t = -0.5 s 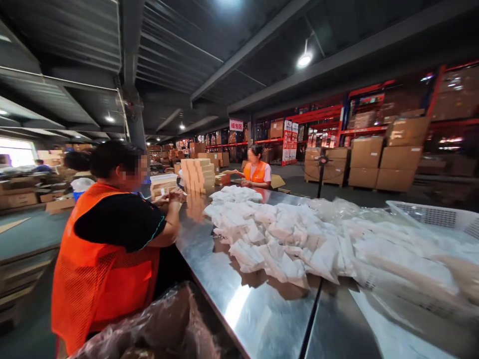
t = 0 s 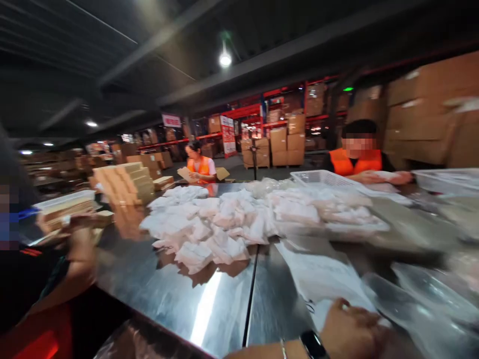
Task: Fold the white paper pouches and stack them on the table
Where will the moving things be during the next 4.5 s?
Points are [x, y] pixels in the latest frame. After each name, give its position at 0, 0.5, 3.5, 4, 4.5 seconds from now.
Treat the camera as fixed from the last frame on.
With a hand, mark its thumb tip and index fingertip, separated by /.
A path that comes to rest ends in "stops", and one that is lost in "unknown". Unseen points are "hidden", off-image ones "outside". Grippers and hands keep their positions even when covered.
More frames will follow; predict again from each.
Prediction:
white paper pouch: [339, 284] [409, 343] [367, 352] outside outside

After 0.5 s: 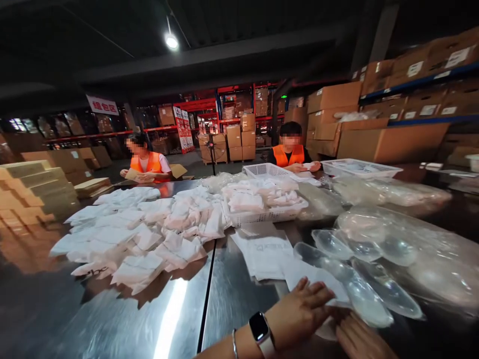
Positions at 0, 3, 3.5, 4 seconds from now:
white paper pouch: [318, 284] [295, 303] [310, 325] [307, 330]
left hand: [328, 324]/[344, 311] [303, 352]/outside [297, 341]/[291, 356] outside

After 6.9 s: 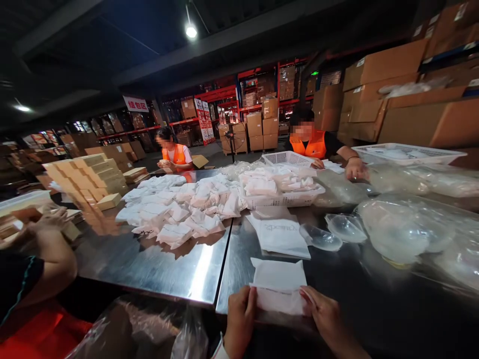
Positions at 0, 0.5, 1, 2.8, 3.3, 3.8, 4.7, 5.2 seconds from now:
white paper pouch: [279, 289] [282, 291] [279, 291] [199, 180] hidden hidden hidden hidden
white paper pouch: [281, 236] [281, 236] [281, 236] [281, 236] [281, 236] [281, 236] [282, 226] [282, 227]
clear silicone pad: [321, 238] [321, 238] [321, 238] [321, 238] [321, 238] [345, 219] [317, 223] [303, 233]
left hand: [253, 286]/[254, 306] [252, 277]/[257, 293] [250, 276]/[255, 291] [208, 190]/[216, 185] [281, 249]/[281, 249] unknown
right hand: [302, 293]/[294, 295] [301, 279]/[301, 289] [301, 272]/[302, 287] unknown

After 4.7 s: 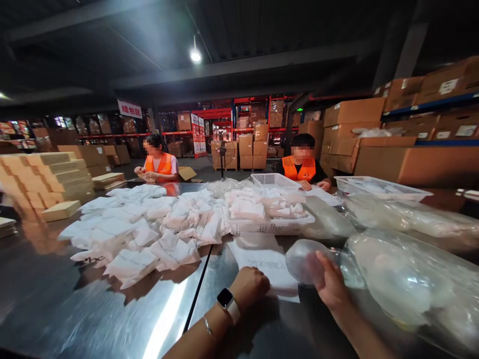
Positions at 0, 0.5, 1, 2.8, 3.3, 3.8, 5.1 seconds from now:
white paper pouch: [269, 269] [269, 272] [276, 266] [334, 331] [343, 340] [346, 346] [350, 353]
clear silicone pad: [308, 262] [293, 276] [274, 294] hidden hidden hidden hidden
left hand: [268, 288]/[263, 292] [267, 286]/[263, 290] [262, 269]/[268, 265] [307, 350]/[296, 313] [311, 352]/[308, 329] [313, 350]/[295, 296] unknown

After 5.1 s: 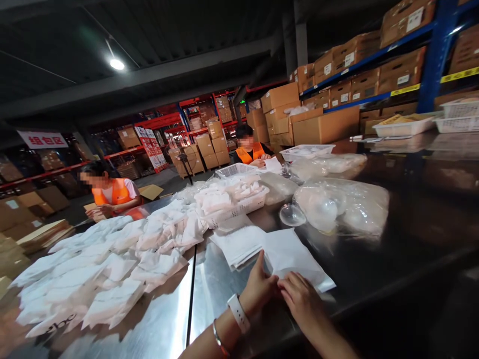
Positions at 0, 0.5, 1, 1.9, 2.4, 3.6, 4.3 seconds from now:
white paper pouch: [295, 259] [302, 270] [302, 272] [304, 266] [303, 270] [298, 262] [303, 259]

